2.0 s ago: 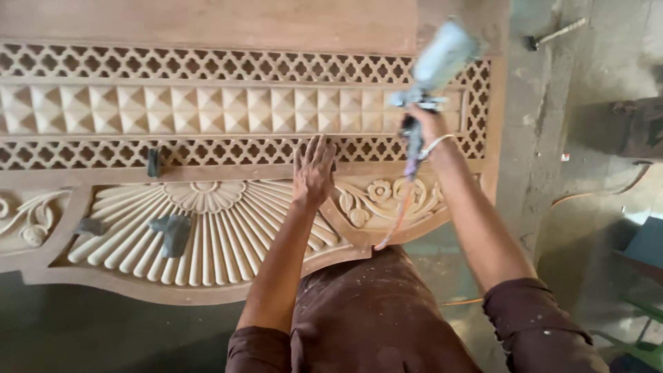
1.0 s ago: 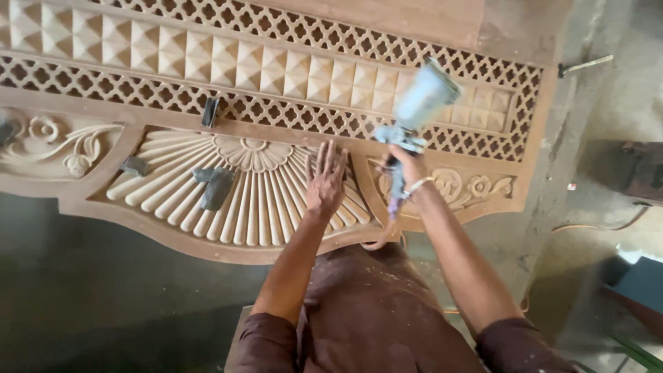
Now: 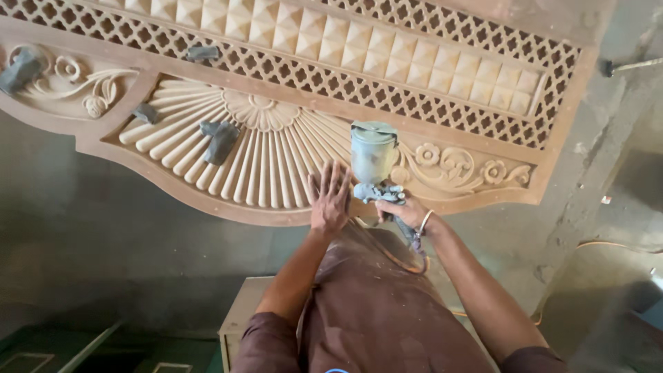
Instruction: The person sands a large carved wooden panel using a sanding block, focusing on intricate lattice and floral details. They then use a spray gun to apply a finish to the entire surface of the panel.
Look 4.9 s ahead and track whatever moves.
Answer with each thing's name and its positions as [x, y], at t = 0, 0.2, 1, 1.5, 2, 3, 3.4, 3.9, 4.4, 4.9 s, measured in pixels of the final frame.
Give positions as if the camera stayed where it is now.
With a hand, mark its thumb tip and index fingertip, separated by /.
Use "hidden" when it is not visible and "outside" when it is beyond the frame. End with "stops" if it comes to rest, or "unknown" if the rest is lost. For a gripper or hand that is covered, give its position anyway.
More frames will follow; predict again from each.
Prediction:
gravity-feed spray gun: [376, 179] [429, 167] [332, 182] [229, 155] [383, 106] [370, 80] [519, 81] [457, 4] outside [566, 65]
large grey sandpaper piece: [220, 143] [220, 143] [220, 143] [220, 143] [225, 133] [215, 105] [250, 79] [264, 68] [244, 58] [244, 58]
left hand: [349, 192]/[348, 167] [357, 211]/[357, 187] [303, 228]/[302, 206] [193, 200]/[185, 181] [224, 158]/[223, 132] [209, 105]/[202, 81] [244, 79]/[240, 40] [263, 69]/[253, 31] [285, 47]/[281, 9] [335, 48]/outside
right hand: [379, 201]/[378, 201] [422, 191]/[420, 190] [327, 206]/[326, 202] [228, 180]/[228, 182] [360, 113]/[358, 123] [345, 91]/[350, 84] [524, 81]/[519, 79] [444, 5]/[440, 11] outside [547, 61]/[565, 72]

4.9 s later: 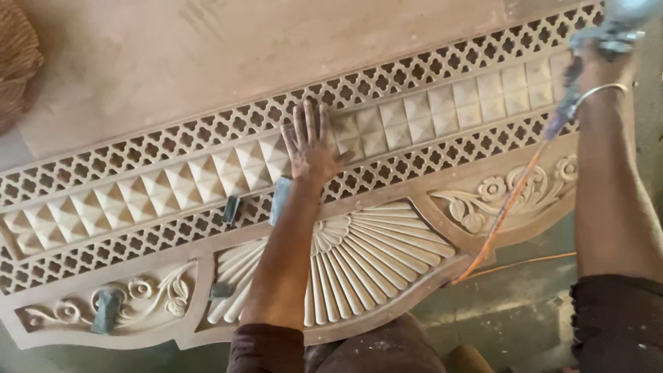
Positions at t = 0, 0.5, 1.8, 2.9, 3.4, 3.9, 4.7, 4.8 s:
gravity-feed spray gun: [609, 36] [435, 58] [263, 105] outside outside [131, 234] [21, 289] [14, 301]
left hand: [357, 152]/[320, 102] [351, 157]/[320, 104] [267, 167]/[247, 133] [7, 245]/outside [4, 296]/outside [73, 273]/[35, 259] [56, 314]/[17, 308] [57, 321]/[14, 318]
right hand: [583, 43]/[609, 42] [429, 78]/[426, 73] [263, 129]/[268, 125] outside outside [137, 257]/[144, 257] [35, 309]/[41, 306] [31, 320]/[41, 320]

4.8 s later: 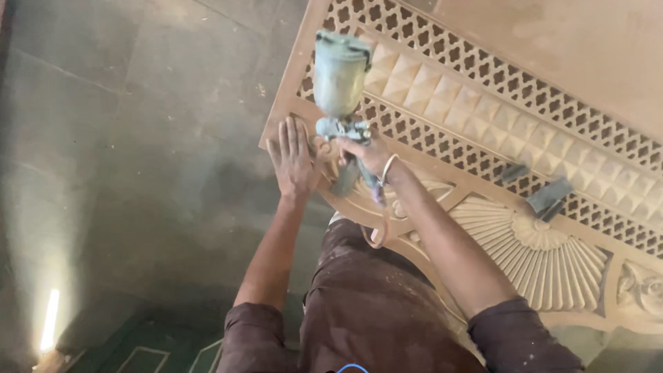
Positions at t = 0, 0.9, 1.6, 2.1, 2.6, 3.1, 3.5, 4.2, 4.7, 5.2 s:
gravity-feed spray gun: [341, 116] [377, 181] [476, 191] [476, 243] [515, 279] [545, 229] [618, 274] [607, 190] [545, 139] [420, 67]
large grey sandpaper piece: [549, 195] [549, 195] [549, 195] [549, 195] [549, 195] [556, 194] [562, 193] [513, 212] [478, 225] [478, 225]
dark folded sandpaper strip: [513, 173] [513, 173] [513, 173] [513, 173] [513, 173] [513, 173] [537, 184] [497, 199] [468, 210] [468, 210]
small grey sandpaper square: [447, 220] [447, 220] hidden hidden [441, 252] [447, 228] [451, 208] stops
left hand: [326, 152]/[298, 123] [354, 216]/[360, 194] [421, 204]/[425, 177] [451, 249]/[459, 228] [441, 268]/[455, 254] [502, 202]/[499, 171] [576, 232]/[591, 195] [499, 233]/[518, 217] [476, 155]/[479, 123] [385, 92]/[352, 71]
right hand: [342, 141]/[342, 147] [377, 204]/[379, 201] [461, 210]/[464, 204] [478, 268]/[475, 250] [506, 295]/[502, 296] [529, 246]/[527, 242] [590, 276]/[588, 278] [578, 197]/[578, 199] [532, 154]/[531, 142] [414, 87]/[411, 75]

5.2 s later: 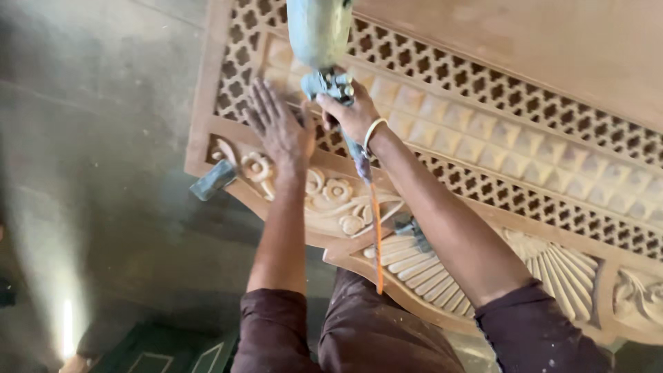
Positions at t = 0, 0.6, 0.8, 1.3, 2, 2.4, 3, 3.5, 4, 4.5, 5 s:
gravity-feed spray gun: [325, 73] [480, 94] [583, 157] [446, 182] [457, 184] [310, 126] [320, 110] [251, 25] [226, 7] [457, 55] [320, 31]
left hand: [304, 101]/[262, 82] [306, 102]/[272, 77] [318, 103]/[288, 79] [409, 192]/[400, 154] [400, 205]/[399, 170] [285, 138]/[251, 101] [293, 136]/[277, 92] [229, 89]/[183, 55] [270, 76]/[254, 36] [329, 52]/outside [330, 67]/[323, 22]
right hand: [321, 97]/[319, 83] [463, 116]/[462, 123] [546, 162]/[542, 168] [439, 205]/[438, 197] [439, 200]/[436, 201] [301, 147]/[305, 142] [301, 131]/[310, 121] [243, 50]/[246, 55] [225, 30]/[231, 34] [429, 65]/[429, 70] [307, 53]/[313, 56]

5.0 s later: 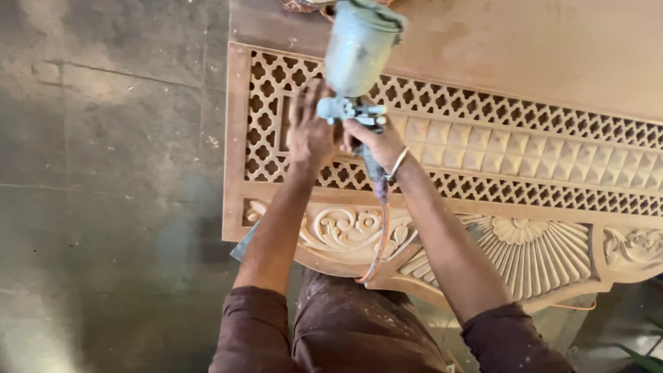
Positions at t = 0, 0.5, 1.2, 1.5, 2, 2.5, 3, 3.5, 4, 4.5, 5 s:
gravity-feed spray gun: [352, 98] [491, 112] [591, 133] [539, 105] [520, 105] [440, 183] [573, 198] [637, 197] [616, 191] outside outside
left hand: [349, 118]/[341, 84] [418, 131]/[402, 87] [492, 151]/[481, 113] [467, 152]/[472, 112] [418, 137]/[401, 102] [399, 187]/[389, 156] [468, 193]/[448, 166] [564, 200]/[561, 170] [558, 200]/[553, 172] [633, 220]/[645, 190] outside
right hand: [345, 120]/[345, 118] [474, 125]/[471, 129] [565, 136]/[560, 137] [523, 114]/[518, 118] [496, 119]/[494, 121] [437, 206]/[433, 202] [555, 212]/[552, 213] [625, 221]/[625, 209] [607, 209]/[605, 191] outside outside

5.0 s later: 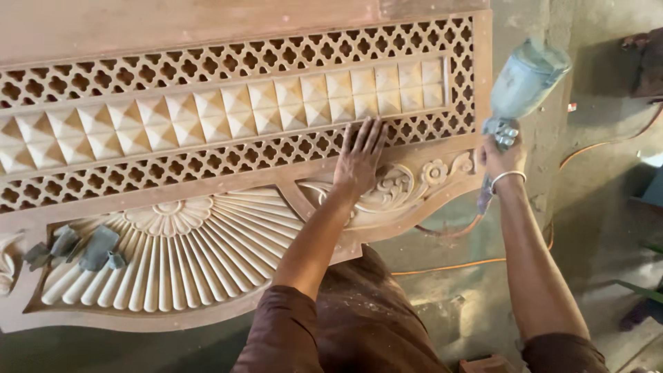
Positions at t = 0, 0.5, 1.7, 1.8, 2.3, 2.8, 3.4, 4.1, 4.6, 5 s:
gravity-feed spray gun: [506, 120] [303, 163] [500, 107] [494, 120] [488, 22] [392, 35] [455, 21] [211, 30] [136, 59] [109, 57]
left hand: [393, 169]/[386, 127] [286, 199]/[262, 173] [409, 113]/[395, 74] [411, 115]/[397, 75] [407, 107]/[395, 69] [402, 112]/[390, 82] [405, 109]/[393, 73] [203, 99]/[164, 65] [121, 109]/[73, 91] [126, 113]/[80, 91]
right hand: [481, 137]/[484, 140] [307, 188]/[302, 171] [494, 125]/[492, 113] [491, 135]/[488, 126] [472, 37]/[471, 31] [394, 57]/[391, 50] [443, 37]/[444, 22] [208, 51]/[209, 44] [139, 86]/[144, 68] [109, 85]/[117, 69]

